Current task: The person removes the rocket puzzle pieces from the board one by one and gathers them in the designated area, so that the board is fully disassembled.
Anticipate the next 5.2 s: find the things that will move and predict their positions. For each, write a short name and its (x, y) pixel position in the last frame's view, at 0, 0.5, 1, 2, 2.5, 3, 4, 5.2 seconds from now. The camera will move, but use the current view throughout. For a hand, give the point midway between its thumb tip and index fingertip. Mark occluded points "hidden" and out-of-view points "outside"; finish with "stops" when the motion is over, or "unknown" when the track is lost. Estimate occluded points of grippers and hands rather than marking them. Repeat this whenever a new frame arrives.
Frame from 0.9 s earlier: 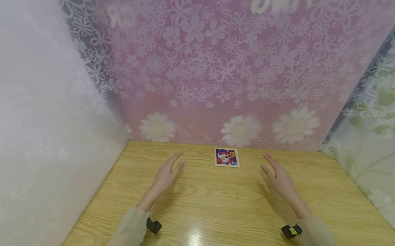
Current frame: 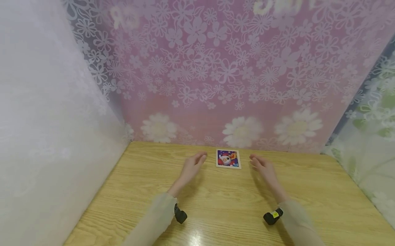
wooden rocket puzzle board: (228, 159) (228, 159) (228, 159) (227, 160) (227, 160) (225, 162) (223, 165) (222, 168)
purple corner puzzle piece: (221, 153) (221, 153) (221, 153) (220, 154) (220, 154) (219, 155) (216, 158) (215, 162)
purple and red puzzle piece: (228, 154) (228, 154) (228, 154) (227, 155) (226, 155) (225, 156) (223, 159) (222, 162)
left hand: (211, 154) (214, 156) (216, 156) (217, 158) (216, 159) (215, 160) (212, 163) (211, 167)
right hand: (256, 156) (251, 155) (248, 154) (247, 155) (246, 156) (245, 158) (243, 161) (242, 165)

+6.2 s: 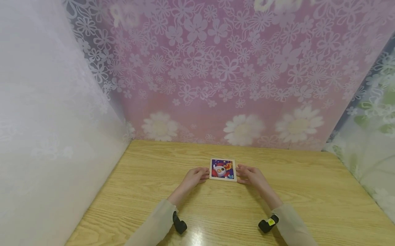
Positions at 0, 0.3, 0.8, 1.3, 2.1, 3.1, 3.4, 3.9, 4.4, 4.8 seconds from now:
wooden rocket puzzle board: (223, 169) (223, 171) (223, 173) (223, 174) (223, 177) (223, 180) (223, 182) (224, 184) (223, 186) (224, 189)
purple corner puzzle piece: (215, 163) (215, 164) (215, 165) (215, 167) (216, 169) (216, 172) (215, 173) (216, 176) (215, 178) (215, 180)
purple and red puzzle piece: (222, 163) (223, 164) (222, 166) (223, 167) (223, 170) (223, 173) (223, 175) (223, 177) (223, 179) (223, 181)
left hand: (211, 169) (212, 170) (212, 171) (211, 173) (211, 176) (211, 180) (211, 181) (210, 184) (210, 186) (210, 188)
right hand: (243, 166) (243, 167) (244, 169) (244, 171) (244, 174) (244, 177) (245, 178) (245, 181) (245, 184) (246, 186)

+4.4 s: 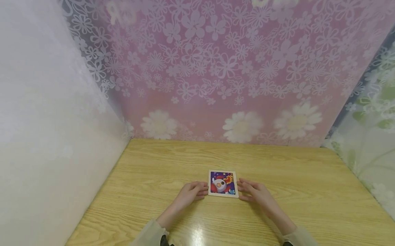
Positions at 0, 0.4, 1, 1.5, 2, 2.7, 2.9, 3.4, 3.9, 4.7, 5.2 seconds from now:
wooden rocket puzzle board: (223, 184) (223, 186) (223, 189) (223, 191) stops
purple and red puzzle piece: (222, 176) (222, 178) (222, 181) (222, 183) stops
left hand: (210, 184) (209, 185) (209, 189) (208, 191) (208, 191) (221, 189) (223, 195) (222, 198) stops
right hand: (245, 181) (245, 183) (245, 187) (245, 188) (246, 189) (245, 171) (240, 168) (225, 168) (217, 175) (214, 178) (215, 179)

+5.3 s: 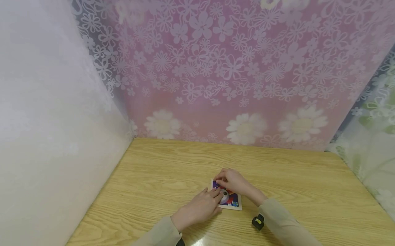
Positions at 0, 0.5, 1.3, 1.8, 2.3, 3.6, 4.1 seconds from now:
purple corner puzzle piece: (217, 184) (217, 184) (218, 182) (228, 177) (242, 176) (264, 183) (264, 185)
right hand: (219, 180) (220, 180) (220, 178) (231, 172) (245, 171) (266, 182) (266, 184)

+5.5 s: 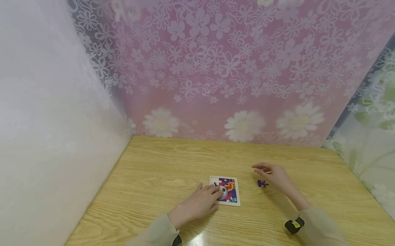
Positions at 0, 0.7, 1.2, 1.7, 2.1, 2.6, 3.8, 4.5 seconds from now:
purple and red puzzle piece: (223, 182) (223, 182) (223, 182) (223, 182) (223, 182) (224, 182) (226, 177) (240, 175)
right hand: (257, 168) (232, 169) (226, 178) (225, 182) (225, 181) (224, 182) (228, 173) (243, 170)

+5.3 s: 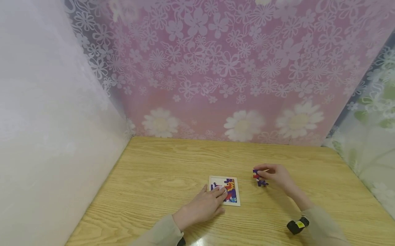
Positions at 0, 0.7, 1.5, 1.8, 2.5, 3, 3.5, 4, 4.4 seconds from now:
purple and red puzzle piece: (257, 174) (270, 178) (281, 183) (283, 185) (282, 183) (282, 184) (282, 184) hidden hidden
right hand: (259, 169) (273, 173) (283, 179) (283, 179) (282, 182) (283, 175) (275, 171) (261, 166) (250, 166)

